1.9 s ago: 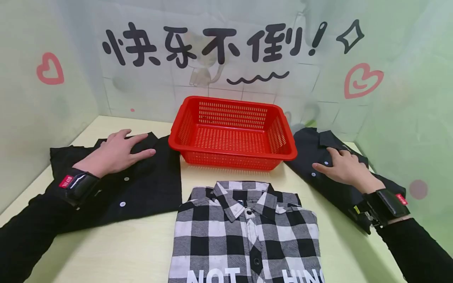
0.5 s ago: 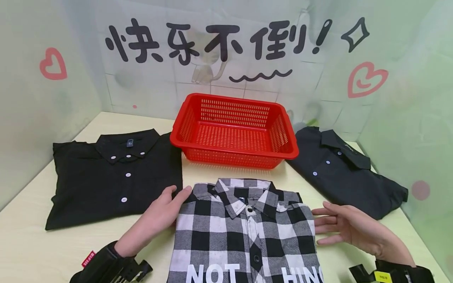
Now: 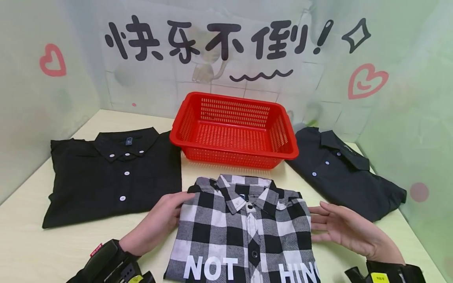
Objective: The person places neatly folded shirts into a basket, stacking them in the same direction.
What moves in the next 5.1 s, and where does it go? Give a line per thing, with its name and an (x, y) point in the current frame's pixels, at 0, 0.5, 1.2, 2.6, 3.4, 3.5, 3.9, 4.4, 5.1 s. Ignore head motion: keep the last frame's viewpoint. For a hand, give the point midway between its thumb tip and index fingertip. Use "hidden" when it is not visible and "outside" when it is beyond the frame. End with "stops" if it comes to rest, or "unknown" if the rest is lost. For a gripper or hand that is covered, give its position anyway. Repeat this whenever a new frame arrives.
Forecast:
black and white plaid shirt: (245, 233) (240, 231) (242, 232) (243, 224) (244, 214) (244, 212) (244, 203) (242, 185) (244, 155)
left hand: (199, 193) (202, 196) (204, 199) (199, 202) (197, 195) (197, 194) (196, 187) (192, 171) (195, 143)
right hand: (306, 203) (301, 201) (282, 211) (284, 212) (289, 206) (291, 205) (295, 196) (293, 177) (290, 149)

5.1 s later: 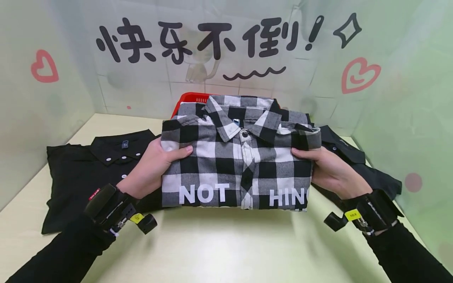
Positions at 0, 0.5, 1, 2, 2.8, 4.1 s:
black and white plaid shirt: (239, 154) (239, 135) (237, 120) (231, 132) stops
left hand: (189, 144) (193, 118) (199, 101) (196, 105) (185, 99) unknown
right hand: (284, 147) (279, 124) (273, 109) (261, 114) (265, 101) (209, 161)

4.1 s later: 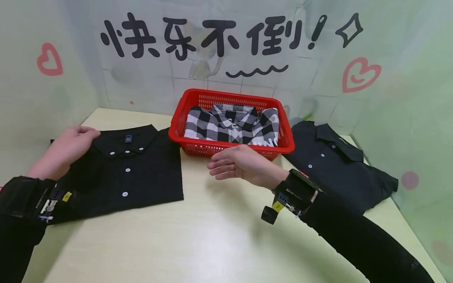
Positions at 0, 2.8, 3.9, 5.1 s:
black shirt with white buttons: (120, 174) (114, 193) (134, 205) (153, 212)
right hand: (211, 157) (189, 181) (166, 193) (191, 199)

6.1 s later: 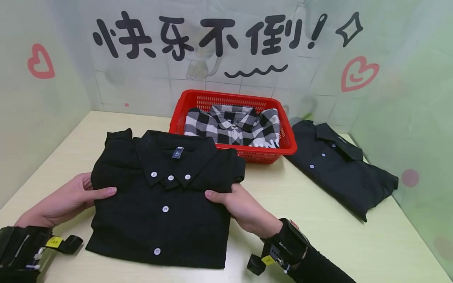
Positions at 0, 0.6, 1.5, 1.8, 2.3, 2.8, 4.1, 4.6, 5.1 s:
black shirt with white buttons: (165, 203) (167, 201) (178, 188) (182, 187) (187, 185) (203, 173) (236, 121) (235, 120) (234, 123)
left hand: (119, 184) (119, 183) (128, 174) (133, 173) (137, 172) (152, 163) (200, 97) (199, 97) (198, 107)
right hand: (204, 188) (206, 188) (218, 176) (222, 173) (226, 171) (244, 162) (264, 107) (264, 107) (266, 111)

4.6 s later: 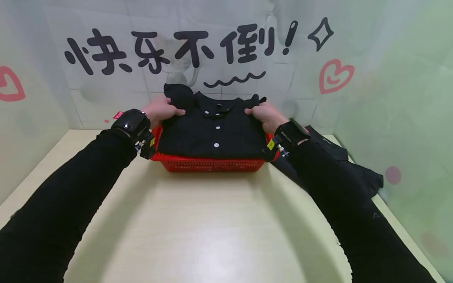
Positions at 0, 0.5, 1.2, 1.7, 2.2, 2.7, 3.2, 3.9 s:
dark navy collared shirt: (329, 161) (329, 161) (329, 161) (329, 161) (329, 161) (323, 168) (321, 180) (326, 197)
left hand: (177, 107) (178, 118) (186, 119) (234, 126) (281, 170) (279, 183) (272, 176) (267, 178)
right hand: (244, 114) (247, 117) (242, 121) (275, 126) (287, 161) (278, 167) (287, 185) (297, 207)

